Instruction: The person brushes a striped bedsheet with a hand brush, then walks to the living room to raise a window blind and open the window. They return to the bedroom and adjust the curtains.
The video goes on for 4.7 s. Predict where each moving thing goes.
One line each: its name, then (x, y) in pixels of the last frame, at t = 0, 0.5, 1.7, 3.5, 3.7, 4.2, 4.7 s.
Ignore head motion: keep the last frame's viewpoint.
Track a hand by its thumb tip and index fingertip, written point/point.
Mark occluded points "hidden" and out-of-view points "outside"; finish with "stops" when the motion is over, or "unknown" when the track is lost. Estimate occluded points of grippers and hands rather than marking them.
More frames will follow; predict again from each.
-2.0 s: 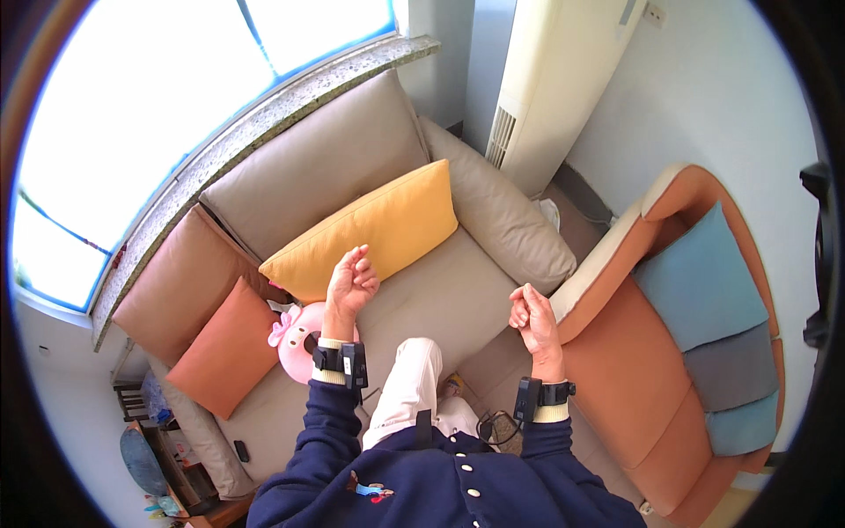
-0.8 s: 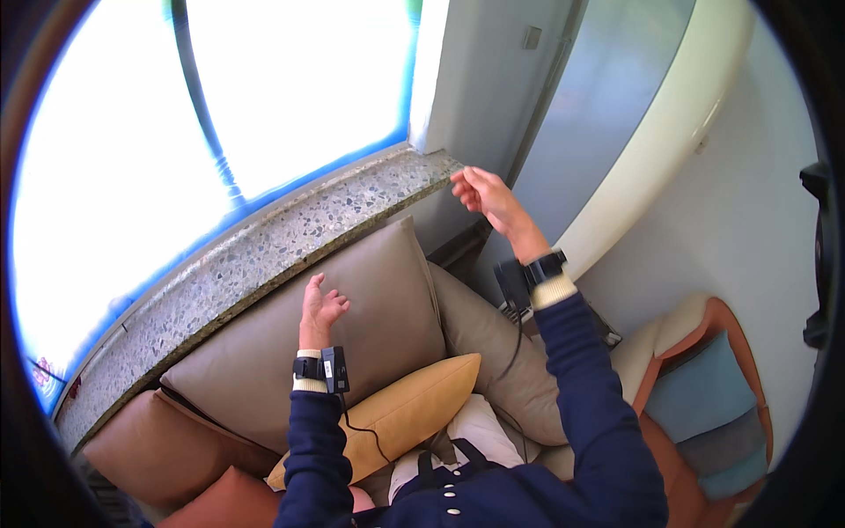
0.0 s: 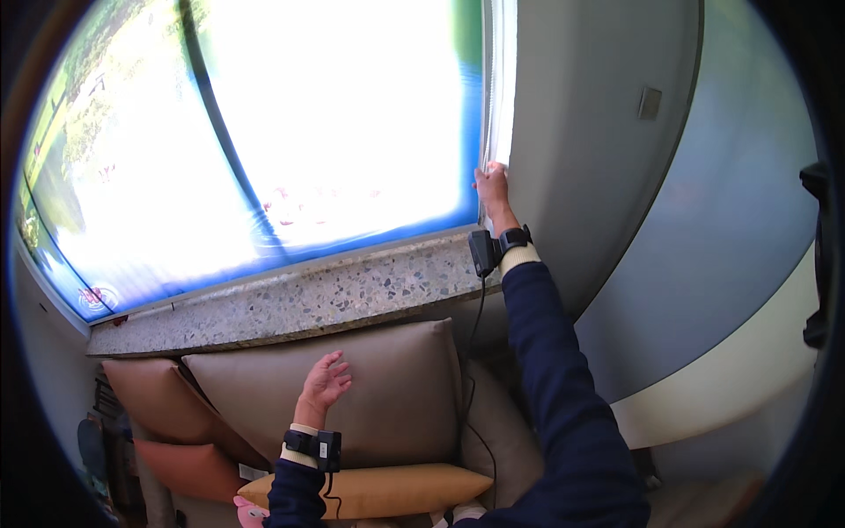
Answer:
swan-print roller blind: (238, 119) (238, 119) (238, 119) (212, 178) (234, 209) (216, 222) (336, 100)
white bead chain cord: (492, 158) (476, 224) (448, 121) (544, 215) (502, 284) (483, 309) (484, 331)
left hand: (335, 354)/(340, 351) (425, 211)/(446, 204) (441, 209)/(463, 209) (461, 297)/(486, 269) (477, 300)/(507, 277) (469, 328)/(486, 338) (445, 337)/(466, 330)
right hand: (479, 167)/(487, 163) (457, 258)/(454, 253) (470, 52)/(464, 67) (543, 235)/(511, 239) (487, 337)/(480, 330) (492, 329)/(474, 313) (493, 283)/(471, 278)

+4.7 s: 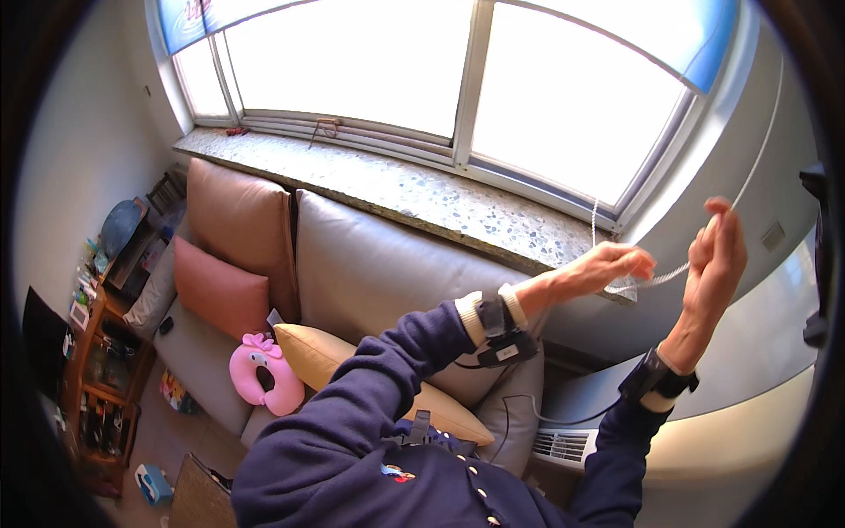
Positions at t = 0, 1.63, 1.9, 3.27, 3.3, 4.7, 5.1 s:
white bead chain cord: (687, 267) (672, 234) (697, 193) (660, 237) (658, 234) hidden hidden
left hand: (645, 257)/(654, 270) (681, 188)/(689, 206) (676, 215)/(682, 232) (618, 286)/(619, 292) (614, 291)/(615, 297) (202, 362)/(214, 362) (180, 368)/(191, 381)
right hand: (726, 210)/(705, 200) (637, 268)/(623, 270) (733, 200)/(715, 164) (656, 242)/(639, 243) (651, 246)/(636, 247) (203, 360)/(195, 352) (205, 371)/(204, 363)

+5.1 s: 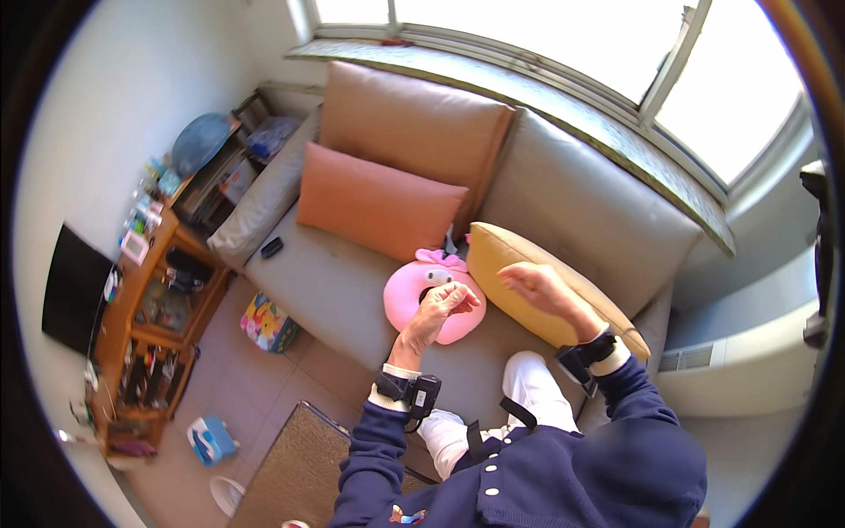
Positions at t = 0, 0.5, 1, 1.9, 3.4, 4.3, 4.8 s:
yellow pillow: (554, 297) (554, 297) (568, 290) (529, 266) stops
left hand: (464, 286)/(474, 300) (563, 275)/(549, 278) (574, 268)/(551, 276) (358, 263)/(375, 259) (284, 234)/(294, 232) (268, 144)/(276, 144) (316, 94)/(324, 97)
right hand: (513, 283)/(506, 275) (711, 317)/(705, 316) (622, 346)/(629, 336) (526, 281)/(521, 267) (348, 242)/(347, 237) (319, 143)/(329, 138) (430, 97)/(441, 91)

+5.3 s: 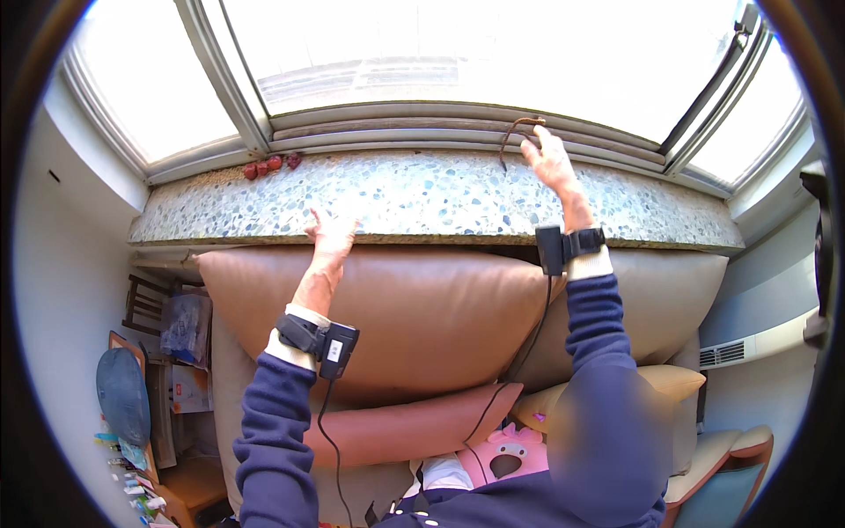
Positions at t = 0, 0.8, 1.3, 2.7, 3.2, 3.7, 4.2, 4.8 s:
wooden stick with string: (475, 128) (467, 119) (490, 117) (471, 160) (465, 153) (427, 152) stops
sliding glass window pane with latch: (152, 79) (152, 79) (152, 79) (152, 79) (152, 79) (152, 79) (152, 79) (139, 126)
left hand: (363, 216)/(314, 208) (398, 226)/(328, 193) (397, 223)/(328, 187) unknown
right hand: (523, 144)/(538, 128) (548, 130)/(544, 124) (588, 117)/(583, 122) (581, 161)/(572, 162) (560, 156)/(560, 142) (517, 155)/(534, 128) (288, 97)/(321, 67) (242, 62)/(271, 44)

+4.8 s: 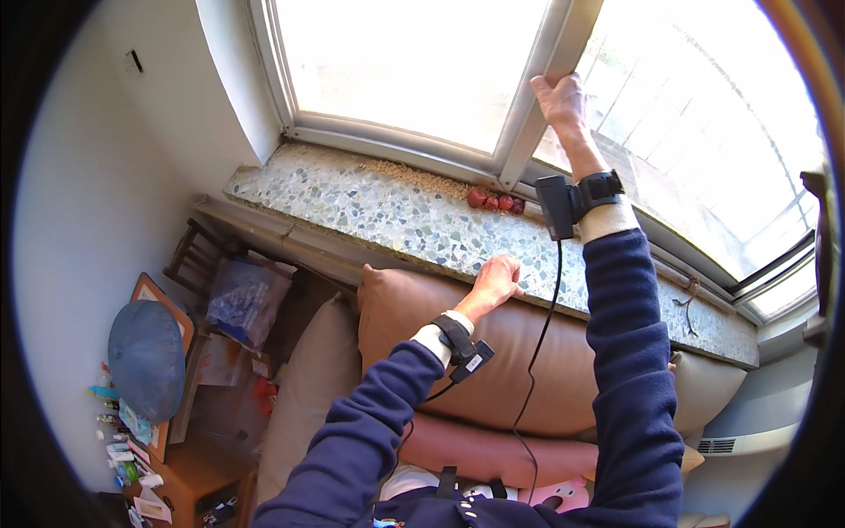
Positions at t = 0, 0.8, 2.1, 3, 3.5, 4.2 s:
sliding glass window pane with latch: (416, 73) (611, 134) (418, 17) (458, 57) (496, 86) (588, 127)
sliding window screen panel: hidden (430, 41) hidden (429, 56) (459, 82) (477, 82)
left hand: (518, 293)/(509, 282) (524, 227)/(517, 230) (530, 126)/(500, 105) (560, 142)/(540, 127) (594, 162)/(581, 142) (450, 105)/(434, 88)
right hand: (532, 80)/(562, 82) (681, 162)/(691, 165) (512, 70)/(513, 61) (552, 81)/(561, 88) (598, 106)/(597, 93) (713, 235)/(730, 235)

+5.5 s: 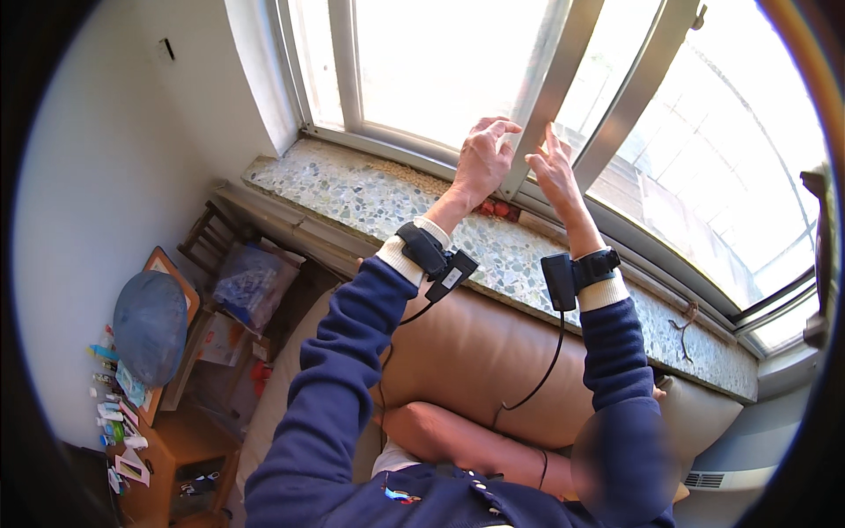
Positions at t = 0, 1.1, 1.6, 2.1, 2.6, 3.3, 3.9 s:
sliding glass window pane with latch: (495, 79) (491, 77) (534, 94) (588, 107) (647, 134) (632, 151) (632, 151)
sliding window screen panel: (429, 73) (444, 57) stops
left hand: (507, 142)/(517, 128) (539, 177)/(541, 139) (540, 176)/(525, 131) (537, 176)/(523, 130) (540, 178)/(521, 129) (534, 265)/(528, 221) (514, 352)/(508, 310)
right hand: (529, 155)/(551, 123) (593, 125)/(621, 127) (621, 142)/(649, 142) (666, 174)/(686, 174) (709, 211)/(722, 214) (696, 226)/(701, 234) (615, 366)/(620, 360)

